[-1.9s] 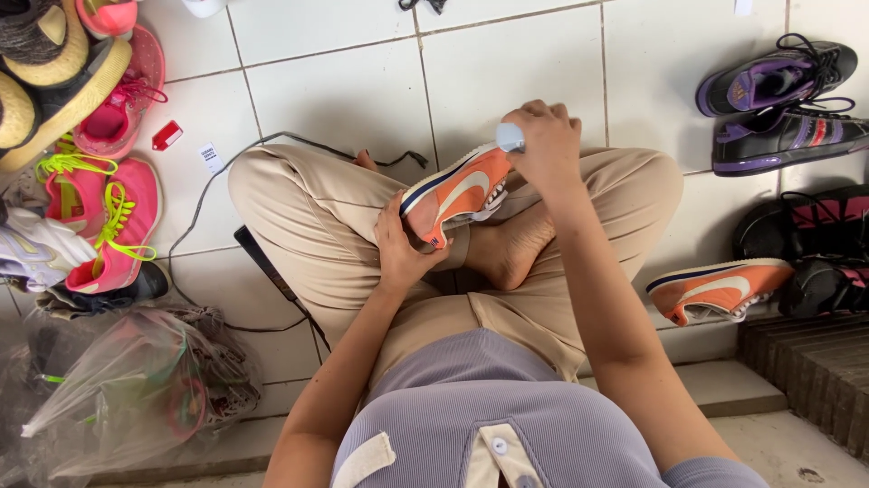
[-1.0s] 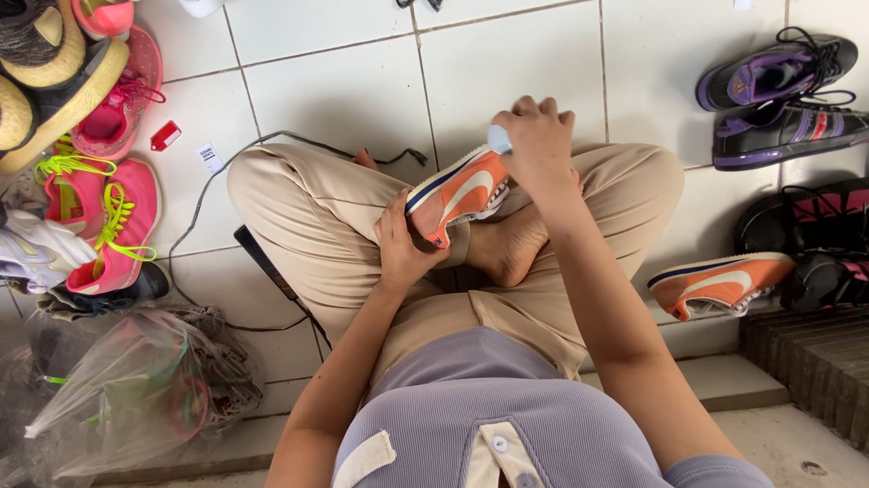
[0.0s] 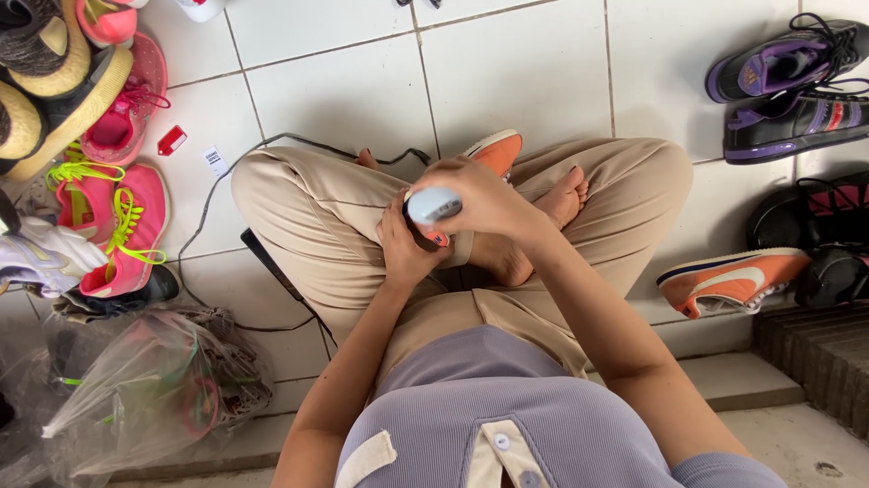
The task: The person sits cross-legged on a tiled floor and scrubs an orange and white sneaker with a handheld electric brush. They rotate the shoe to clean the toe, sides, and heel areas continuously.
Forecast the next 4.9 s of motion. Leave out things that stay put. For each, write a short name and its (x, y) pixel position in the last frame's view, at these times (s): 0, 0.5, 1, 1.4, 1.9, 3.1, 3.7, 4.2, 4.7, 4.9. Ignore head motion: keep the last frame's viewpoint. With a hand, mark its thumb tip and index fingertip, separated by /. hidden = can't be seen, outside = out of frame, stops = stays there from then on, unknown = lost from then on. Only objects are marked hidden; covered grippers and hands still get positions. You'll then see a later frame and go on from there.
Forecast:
orange and white sneaker: (471, 174) (460, 186) (457, 185) (455, 196) (460, 197) (462, 193) (465, 189) (474, 178) (464, 188) (461, 195)
pale blue handheld scrub brush: (434, 205) (535, 132) (491, 171) (469, 159) (476, 154) (513, 136) (537, 140) (438, 231) (518, 130) (440, 175)
right hand: (424, 228)/(414, 186) (513, 153)/(528, 114) (478, 188)/(480, 148) (456, 183)/(459, 136) (467, 179)/(461, 139) (493, 161)/(499, 115) (530, 163)/(530, 129) (431, 249)/(414, 214) (506, 154)/(511, 115) (433, 200)/(419, 152)

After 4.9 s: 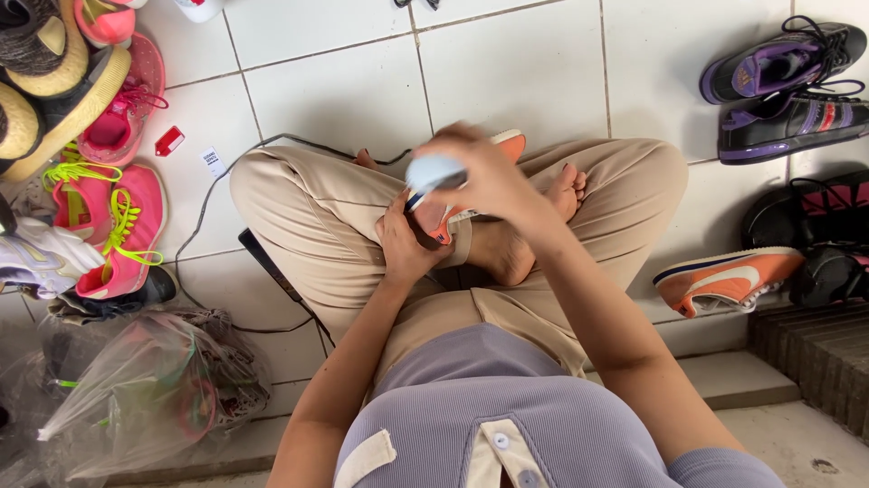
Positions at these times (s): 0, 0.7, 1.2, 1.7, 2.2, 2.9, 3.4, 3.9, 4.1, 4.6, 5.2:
orange and white sneaker: (459, 194) (458, 191) (459, 197) (463, 173) (455, 179) (456, 172) (436, 177) (453, 185) (448, 192) (429, 200) (426, 190)
pale blue handheld scrub brush: (437, 174) (495, 130) (485, 149) (444, 196) (519, 126) (510, 112) (477, 154) (497, 147) (501, 139) (482, 182) (430, 200)
left hand: (452, 244)/(405, 198) (451, 240)/(395, 193) (451, 242)/(397, 194) (456, 233)/(398, 186) (456, 224)/(392, 178) (432, 172)/(410, 153) (411, 151)/(386, 161) (434, 184)/(418, 197) (425, 161)/(411, 196) (368, 157)/(389, 196) (363, 168)/(392, 183)
right hand: (430, 198)/(417, 150) (481, 155)/(485, 109) (468, 173)/(473, 129) (436, 213)/(438, 169) (501, 147)/(515, 115) (487, 133)/(512, 97) (461, 173)/(480, 143) (480, 162)/(499, 143) (481, 154)/(502, 135) (468, 200)/(470, 161) (416, 219)/(414, 181)

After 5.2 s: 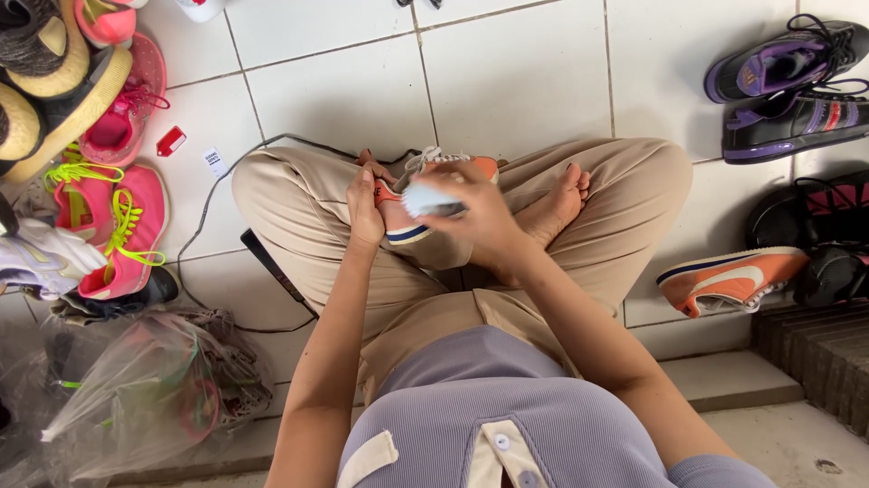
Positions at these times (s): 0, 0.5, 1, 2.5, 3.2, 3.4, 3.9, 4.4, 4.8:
pale blue handheld scrub brush: (433, 201) (458, 157) (495, 157) (487, 167) (479, 167) (488, 149) (472, 176) (441, 201) (506, 156)
right hand: (419, 220)/(417, 181) (443, 177)/(462, 128) (472, 166)/(490, 131) (470, 183)/(478, 144) (464, 180)/(471, 137) (472, 165)/(482, 123) (460, 196)/(463, 156) (430, 225)/(421, 180) (486, 177)/(503, 142)

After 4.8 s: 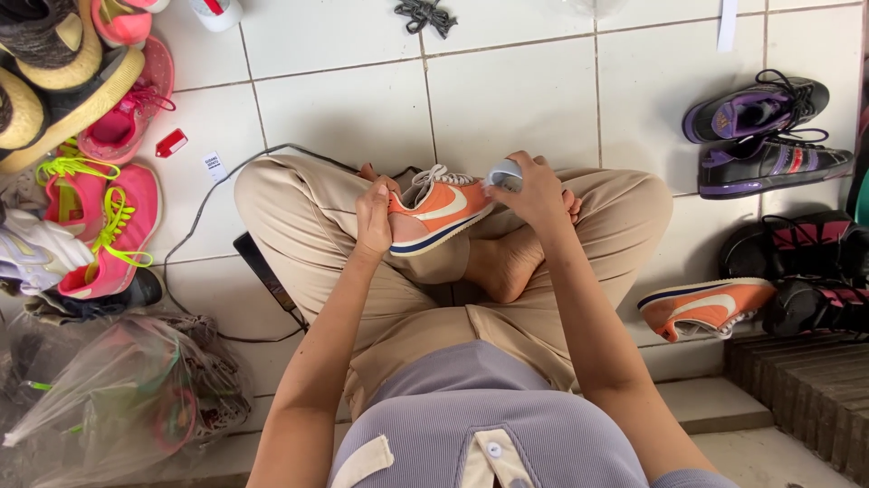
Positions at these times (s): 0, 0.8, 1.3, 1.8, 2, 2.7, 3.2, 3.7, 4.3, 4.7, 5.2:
pale blue handheld scrub brush: (504, 176) (494, 186) (468, 193) (452, 196) (464, 198) (485, 189) (438, 221) (490, 176) (449, 218) (478, 175) (462, 207)
right hand: (485, 194)/(502, 163) (476, 180)/(497, 153) (451, 205)/(462, 167) (438, 217)/(444, 169) (449, 216)/(455, 175) (469, 203)/(478, 163) (428, 238)/(424, 190) (471, 191)/(483, 151) (441, 238)/(435, 193) (466, 196)/(474, 154) (456, 232)/(451, 188)

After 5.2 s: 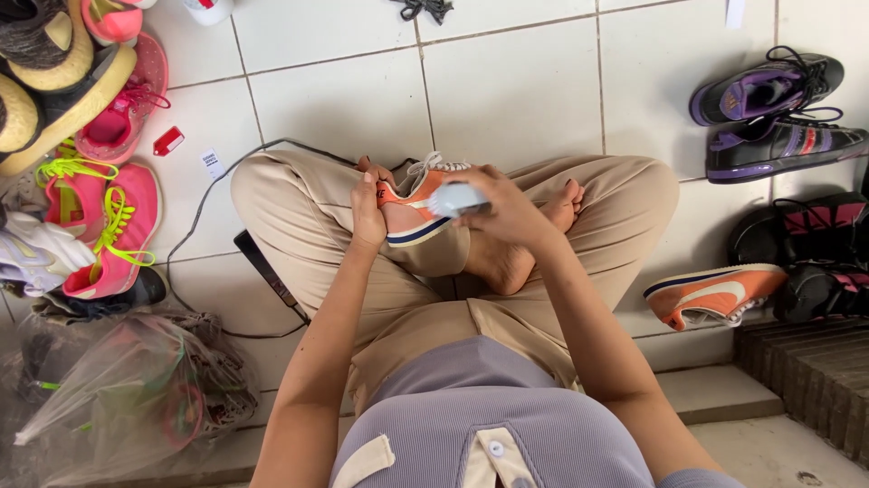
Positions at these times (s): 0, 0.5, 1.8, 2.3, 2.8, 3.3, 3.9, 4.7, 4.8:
pale blue handheld scrub brush: (458, 199) (432, 193) (458, 187) (422, 213) (489, 174) (430, 218) (444, 206) (429, 222) (431, 213)
right hand: (452, 225)/(446, 180) (417, 217)/(414, 158) (443, 203)/(449, 161) (409, 236)/(406, 185) (469, 190)/(483, 156) (419, 239)/(412, 189) (432, 233)/(432, 179) (414, 247)/(412, 193) (416, 242)/(415, 190)

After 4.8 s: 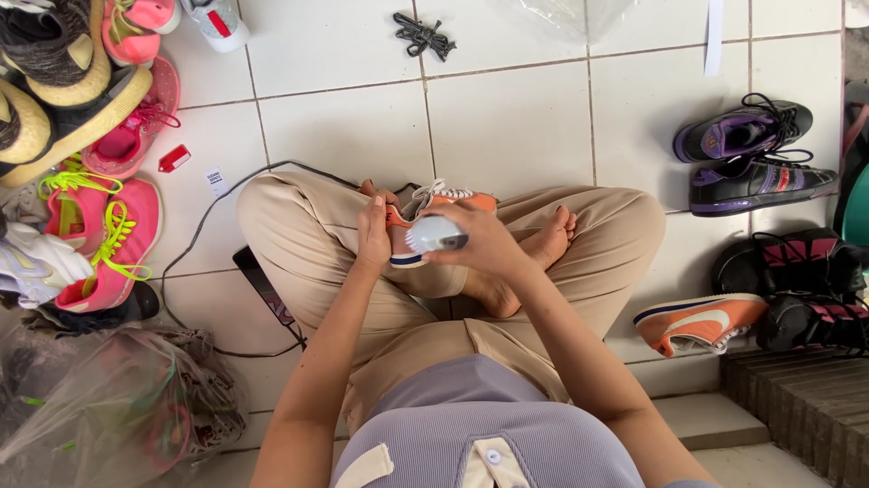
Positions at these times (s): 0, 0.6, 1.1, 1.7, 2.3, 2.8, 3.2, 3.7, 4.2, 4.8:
pale blue handheld scrub brush: (436, 235) (444, 226) (490, 200) (501, 195) (470, 203) (418, 245) (494, 187) (441, 234) (481, 193) (502, 197)
right hand: (421, 262)/(421, 212) (431, 250)/(429, 199) (476, 219)/(485, 179) (488, 212)/(502, 180) (453, 218)/(470, 186) (408, 262)/(406, 211) (474, 201)/(492, 174) (429, 262)/(431, 215) (464, 212)/(482, 171) (485, 216)/(505, 183)

